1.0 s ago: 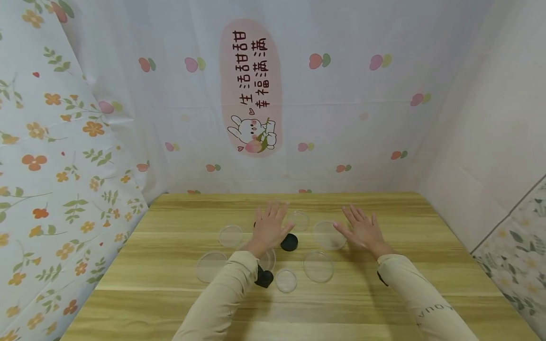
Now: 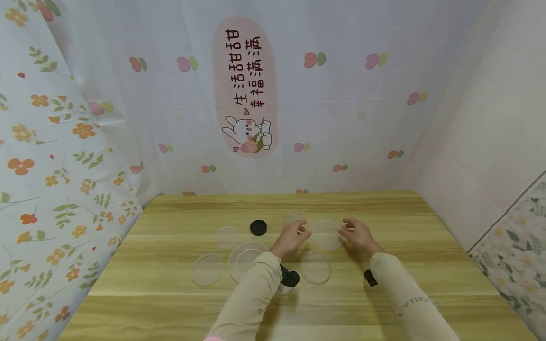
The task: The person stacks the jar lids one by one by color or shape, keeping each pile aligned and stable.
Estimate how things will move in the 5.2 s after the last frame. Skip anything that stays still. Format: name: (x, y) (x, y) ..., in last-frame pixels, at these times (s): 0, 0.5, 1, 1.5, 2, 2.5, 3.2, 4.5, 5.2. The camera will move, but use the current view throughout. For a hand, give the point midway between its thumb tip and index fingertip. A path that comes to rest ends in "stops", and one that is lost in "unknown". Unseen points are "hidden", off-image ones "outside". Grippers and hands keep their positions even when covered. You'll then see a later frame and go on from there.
large clear plastic lid: (326, 236) (325, 236) (324, 236) (324, 235) (325, 236) (327, 233) (314, 225) (272, 243) (250, 256)
left hand: (312, 227) (314, 233) (316, 234) (315, 242) (315, 241) (316, 232) (303, 221) (260, 237) (241, 247)
right hand: (345, 227) (344, 231) (343, 234) (342, 235) (342, 235) (346, 228) (332, 219) (290, 233) (269, 244)

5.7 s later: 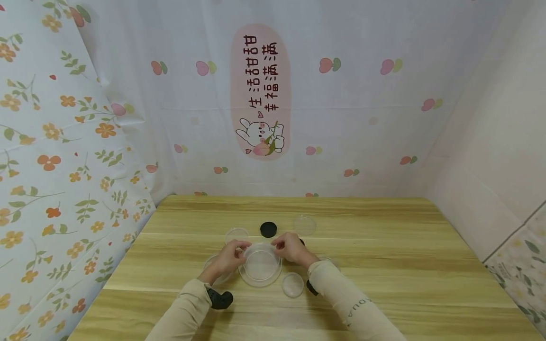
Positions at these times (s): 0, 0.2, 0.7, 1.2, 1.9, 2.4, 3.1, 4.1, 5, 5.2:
left hand: (250, 253) (250, 254) (250, 255) (250, 253) (259, 242) (288, 240) (314, 258) (317, 266) (317, 258) (315, 254)
right hand: (276, 249) (275, 249) (275, 251) (276, 251) (286, 244) (312, 243) (336, 253) (338, 265) (338, 258) (337, 256)

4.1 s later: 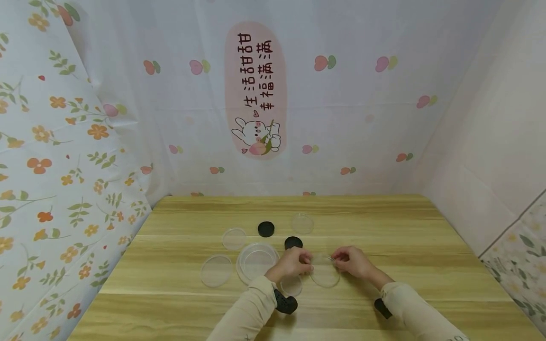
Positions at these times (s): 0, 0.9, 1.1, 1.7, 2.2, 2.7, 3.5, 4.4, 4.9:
medium clear plastic lid: (324, 271) (321, 269) (320, 266) (309, 257) (293, 254) (274, 253) (258, 256) stops
left hand: (315, 265) (315, 257) (313, 253) (303, 247) (286, 243) (268, 243) (251, 247) (250, 250) (248, 251)
right hand: (336, 263) (336, 257) (335, 254) (323, 247) (308, 242) (289, 242) (271, 244) stops

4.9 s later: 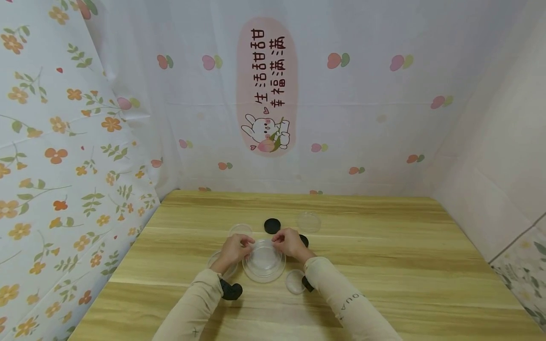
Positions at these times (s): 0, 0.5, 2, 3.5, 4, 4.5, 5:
medium clear plastic lid: (223, 265) (223, 265) (223, 265) (210, 266) (226, 254) (247, 245) (263, 248)
left hand: (255, 247) (252, 243) (211, 256) (201, 260) (216, 248) (237, 240) (253, 242)
right hand: (276, 244) (277, 244) (235, 249) (228, 254) (241, 241) (260, 235) (276, 238)

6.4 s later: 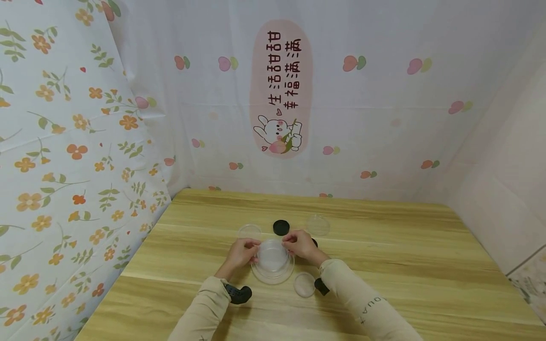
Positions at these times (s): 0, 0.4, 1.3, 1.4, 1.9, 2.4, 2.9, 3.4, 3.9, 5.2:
smaller clear plastic lid: (250, 232) (250, 232) (250, 232) (250, 232) (248, 234) (246, 231) (251, 225) (262, 225) (270, 241) (271, 252)
left hand: (262, 247) (258, 245) (238, 233) (238, 234) (240, 236) (239, 234) (244, 225) (254, 226) (261, 238) (264, 246)
right hand: (285, 244) (286, 242) (264, 224) (263, 224) (261, 230) (260, 228) (266, 220) (276, 222) (283, 234) (284, 245)

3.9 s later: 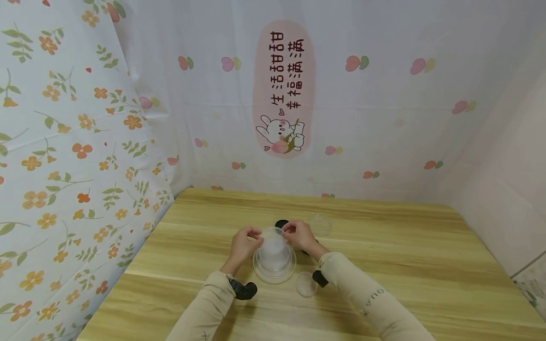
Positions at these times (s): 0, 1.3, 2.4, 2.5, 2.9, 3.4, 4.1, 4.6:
smaller clear plastic lid: (272, 241) (273, 252) stops
small clear jar lid: (306, 284) (306, 284) (306, 284) (306, 284) (306, 284) (312, 286) (323, 277) (324, 277)
left hand: (263, 238) (266, 246) (298, 252) (303, 256) (314, 270) (311, 274) (319, 269) (320, 268)
right hand: (285, 234) (286, 245) (313, 263) (316, 267) (321, 279) (322, 280) (330, 269) (332, 269)

